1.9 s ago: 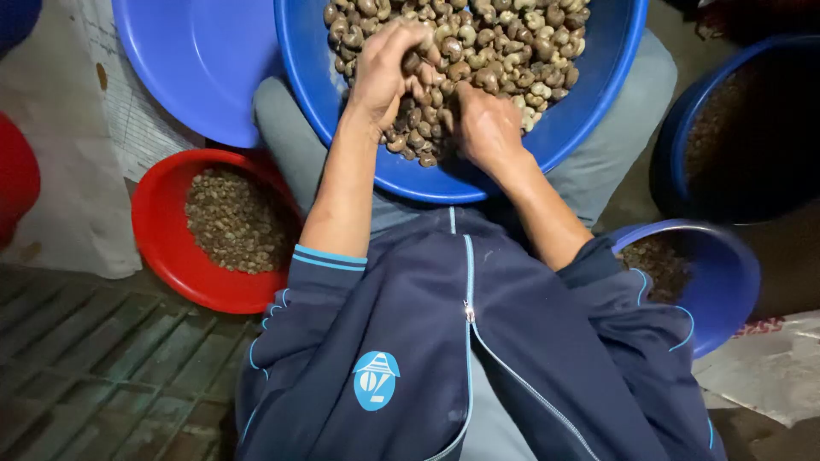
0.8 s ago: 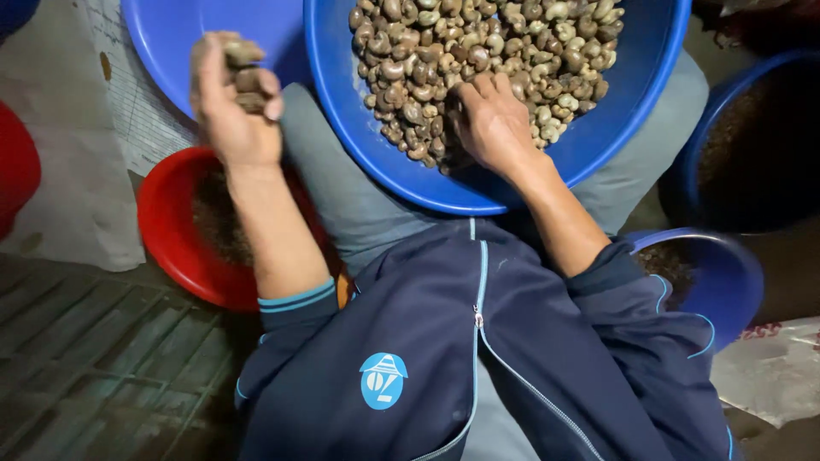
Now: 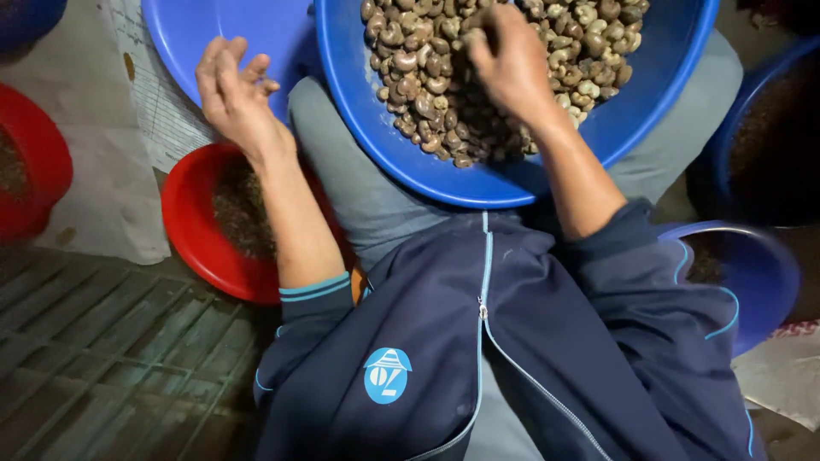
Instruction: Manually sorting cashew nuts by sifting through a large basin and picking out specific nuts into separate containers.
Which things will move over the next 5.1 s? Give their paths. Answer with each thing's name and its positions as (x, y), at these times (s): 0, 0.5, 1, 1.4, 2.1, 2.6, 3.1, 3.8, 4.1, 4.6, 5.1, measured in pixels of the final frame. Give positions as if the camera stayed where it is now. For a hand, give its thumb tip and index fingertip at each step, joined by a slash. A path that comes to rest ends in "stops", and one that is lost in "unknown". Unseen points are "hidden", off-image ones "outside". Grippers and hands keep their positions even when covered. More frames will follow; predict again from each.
handful of cashew nuts: hidden hidden hidden hidden hidden hidden hidden (451, 58) (425, 58) hidden hidden
handful of cashew nuts: hidden hidden hidden (549, 32) (539, 56) (533, 72) (541, 69) (553, 66) hidden hidden hidden
left hand: (220, 61)/(214, 42) (437, 33)/(453, 18) (429, 15)/(441, 0) (456, 36)/(467, 13) (437, 11)/(439, 4) (453, 60)/(443, 52) (459, 36)/(457, 42) (462, 66)/(459, 61) (435, 16)/(460, 23) (439, 25)/(442, 23) (449, 41)/(438, 83)
right hand: (474, 37)/(479, 25) (531, 54)/(529, 51) (495, 43)/(487, 17) (572, 11)/(554, 10) (478, 42)/(467, 26) (526, 57)/(521, 47) (492, 44)/(507, 55) (572, 20)/(556, 24) (517, 37)/(518, 34) (471, 85)/(483, 78) (502, 52)/(508, 17)

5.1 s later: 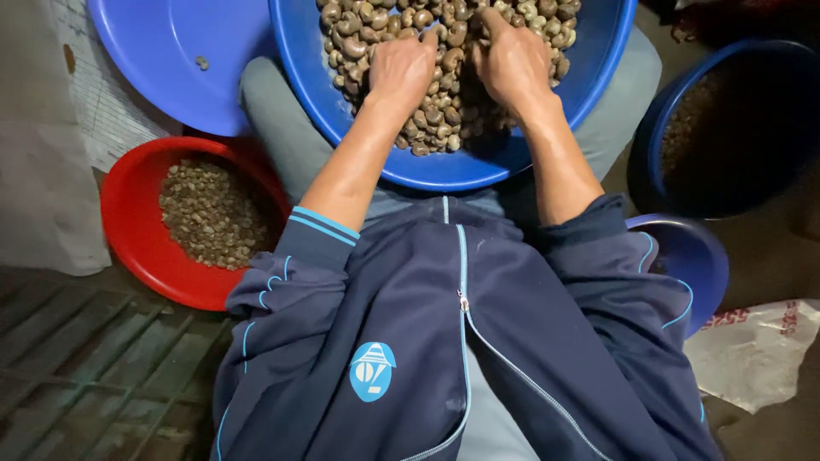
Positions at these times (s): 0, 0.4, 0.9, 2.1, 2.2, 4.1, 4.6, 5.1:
handful of cashew nuts: hidden hidden (422, 39) (196, 54) (212, 89) hidden hidden hidden
left hand: (430, 34)/(419, 76) outside/(437, 11) outside/(429, 26) (147, 30)/(179, 21) (176, 69)/(202, 71) (416, 70)/(412, 44) (416, 70)/(413, 43) (415, 73)/(413, 50)
right hand: (482, 47)/(489, 13) (487, 54)/(489, 9) (483, 27)/(477, 27) (446, 95)/(446, 69) (443, 98)/(442, 77) unknown

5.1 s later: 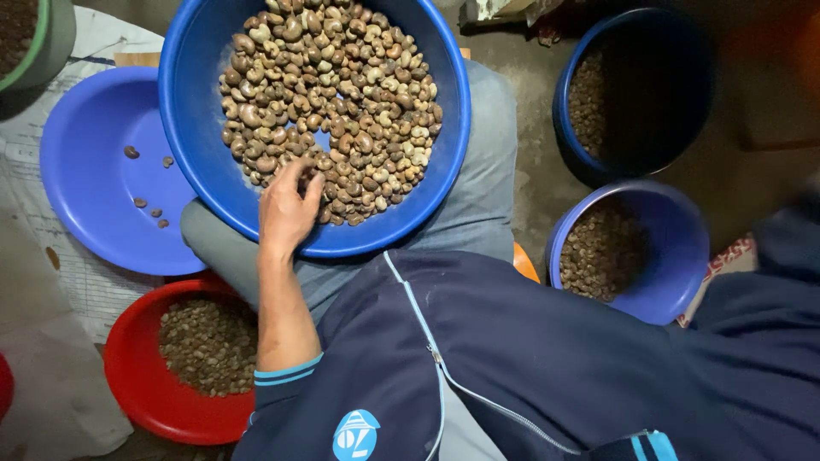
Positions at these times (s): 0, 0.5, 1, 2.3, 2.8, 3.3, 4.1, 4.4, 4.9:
left hand: (318, 178)/(311, 162) (337, 197)/(335, 181) (304, 181)/(316, 175) (351, 179)/(347, 171) (356, 166)/(352, 151) (335, 147)/(341, 154) (333, 147)/(337, 142) (308, 140)/(320, 137) (358, 139)/(355, 119)

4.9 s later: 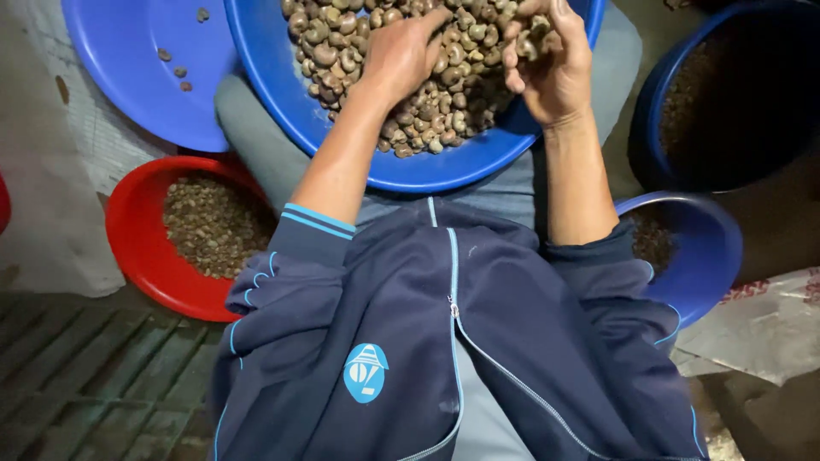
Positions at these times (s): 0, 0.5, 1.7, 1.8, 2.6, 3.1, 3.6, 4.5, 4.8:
handful of cashew nuts: hidden hidden hidden hidden (429, 52) (415, 38) (152, 59) hidden hidden
handful of cashew nuts: (534, 42) hidden hidden hidden (503, 35) hidden hidden hidden hidden
left hand: (439, 39)/(444, 12) (439, 20)/(432, 26) (424, 46)/(431, 45) (424, 48)/(427, 45) outside/(449, 44) outside/(437, 13) (93, 26)/(141, 26) (153, 94)/(165, 91) (165, 21)/outside
right hand: (559, 6)/(528, 12) (485, 53)/(489, 44) (485, 44)/(488, 22) (489, 42)/(490, 20) outside outside outside (437, 141)/(430, 113) (465, 133)/(462, 94)

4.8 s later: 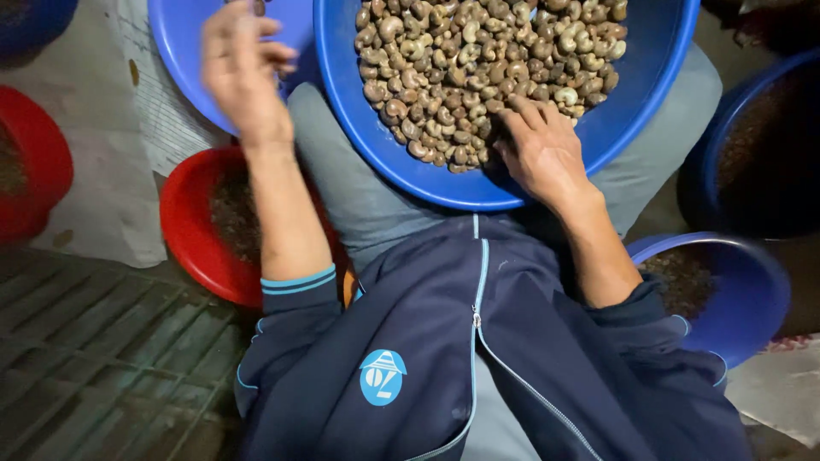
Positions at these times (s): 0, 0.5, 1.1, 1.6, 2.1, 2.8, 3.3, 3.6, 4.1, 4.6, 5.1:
left hand: (246, 25)/(241, 6) (467, 71)/(482, 41) (461, 36)/(469, 37) (461, 60)/(460, 40) (441, 35)/(445, 40) (465, 48)/(459, 53) (448, 22)/(454, 42) (451, 26)/(452, 42) (455, 32)/(456, 34) (468, 72)/(465, 64) (481, 64)/(477, 63)
right hand: (502, 145)/(502, 107) (506, 143)/(508, 104) (479, 94)/(490, 79) (497, 79)/(505, 67) (487, 83)/(493, 69) (484, 77)/(492, 86) (491, 75)/(482, 71) (485, 58)/(491, 83) (461, 102)/(471, 86) (563, 70)/(537, 68) (513, 75)/(526, 59)

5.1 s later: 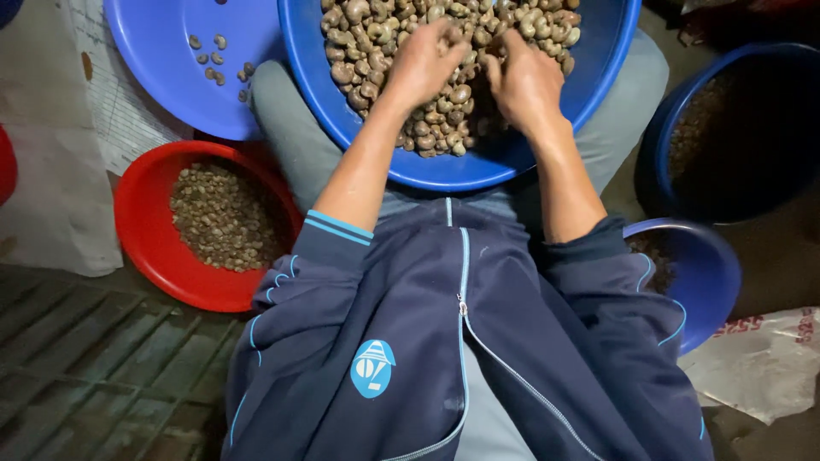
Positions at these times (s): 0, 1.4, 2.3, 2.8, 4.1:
handful of cashew nuts: hidden (427, 27) (443, 45) (266, 44) hidden
left hand: (461, 49)/(457, 48) outside/(440, 15) (431, 4)/(463, 5) (234, 3)/(277, 7) (209, 123)/(216, 108)
right hand: (493, 61)/(505, 45) (464, 50)/(480, 18) (462, 25)/(441, 29) (461, 63)/(457, 64) (445, 153)/(449, 126)

